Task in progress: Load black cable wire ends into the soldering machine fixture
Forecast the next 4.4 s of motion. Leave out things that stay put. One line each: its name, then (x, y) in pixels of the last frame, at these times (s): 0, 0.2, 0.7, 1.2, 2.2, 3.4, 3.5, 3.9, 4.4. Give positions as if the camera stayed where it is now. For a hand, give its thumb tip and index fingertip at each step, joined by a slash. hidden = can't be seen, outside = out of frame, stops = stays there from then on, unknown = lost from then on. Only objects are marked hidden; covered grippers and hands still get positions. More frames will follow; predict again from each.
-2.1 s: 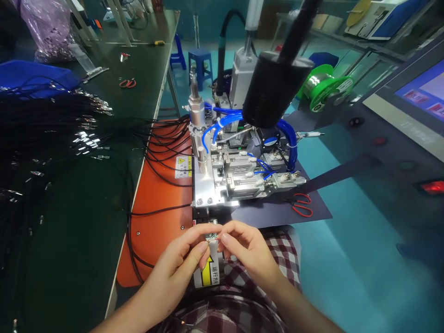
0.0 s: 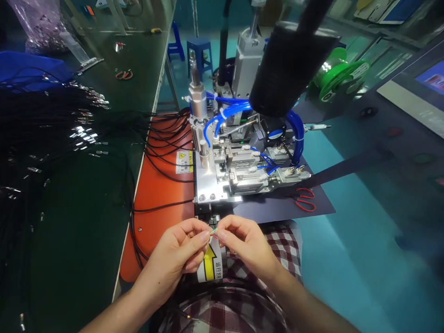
black cable with stripped wire ends: (211, 234) (215, 239) (212, 237) (211, 237) (144, 242) (146, 239) stops
left hand: (212, 231)/(211, 239) (216, 237)/(215, 245) (214, 234)/(211, 245) (215, 234)/(210, 244) (201, 227)/(213, 220) stops
right hand: (216, 232)/(219, 240) (218, 233)/(222, 242) (221, 233)/(217, 237) (217, 233)/(218, 242) (222, 215)/(226, 224) stops

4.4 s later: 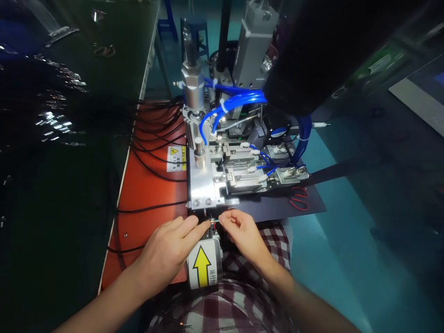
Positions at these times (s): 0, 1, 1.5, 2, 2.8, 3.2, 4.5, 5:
black cable with stripped wire ends: (128, 249) (126, 252) (126, 251) (127, 251) (131, 250) (129, 253) (148, 203) (148, 203)
left hand: (195, 233)/(210, 222) (188, 233)/(206, 224) (189, 233)/(207, 224) (186, 241)/(203, 224) (196, 237)/(209, 222) (172, 261)/(176, 231) (168, 222)/(173, 200) (167, 311)/(188, 308)
right hand: (218, 217)/(220, 225) (211, 217)/(212, 220) (216, 215)/(219, 221) (219, 214)/(219, 221) (215, 214)/(217, 223) (216, 217)/(218, 224) (247, 237)/(242, 247) (260, 246)/(257, 252)

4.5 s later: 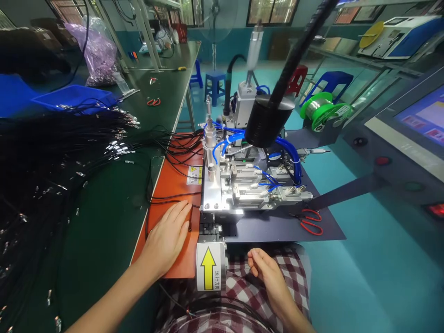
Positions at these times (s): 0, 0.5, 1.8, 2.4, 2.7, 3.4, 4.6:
black cable with stripped wire ends: hidden (195, 287) (214, 233) (216, 238) (215, 237) (214, 235) (162, 232)
left hand: (186, 221)/(191, 205) (181, 282)/(196, 285) (214, 229)/(214, 236) (218, 236)/(215, 242) (217, 232)/(213, 239) (216, 231)/(211, 240) (210, 232)/(220, 225)
right hand: (251, 247)/(248, 258) (260, 251)/(259, 259) (219, 238)/(220, 236) (222, 233)/(222, 241) (221, 236)/(220, 238) (219, 235)/(218, 237) (224, 222)/(226, 230)

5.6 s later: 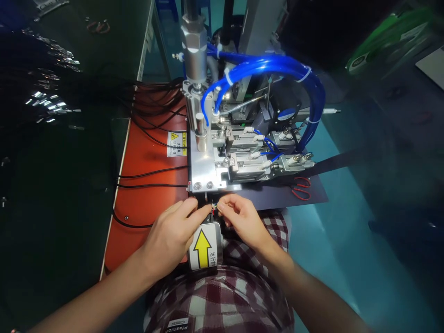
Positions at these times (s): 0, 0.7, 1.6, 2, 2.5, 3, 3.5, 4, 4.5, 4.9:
right hand: (217, 204)/(219, 209) (218, 203)/(220, 210) (223, 204)/(220, 209) (222, 201)/(220, 207) (221, 200)/(219, 207) (218, 201)/(218, 207) (212, 214)/(215, 221) (220, 208)/(221, 214) (217, 200)/(218, 210) (217, 199)/(219, 209)

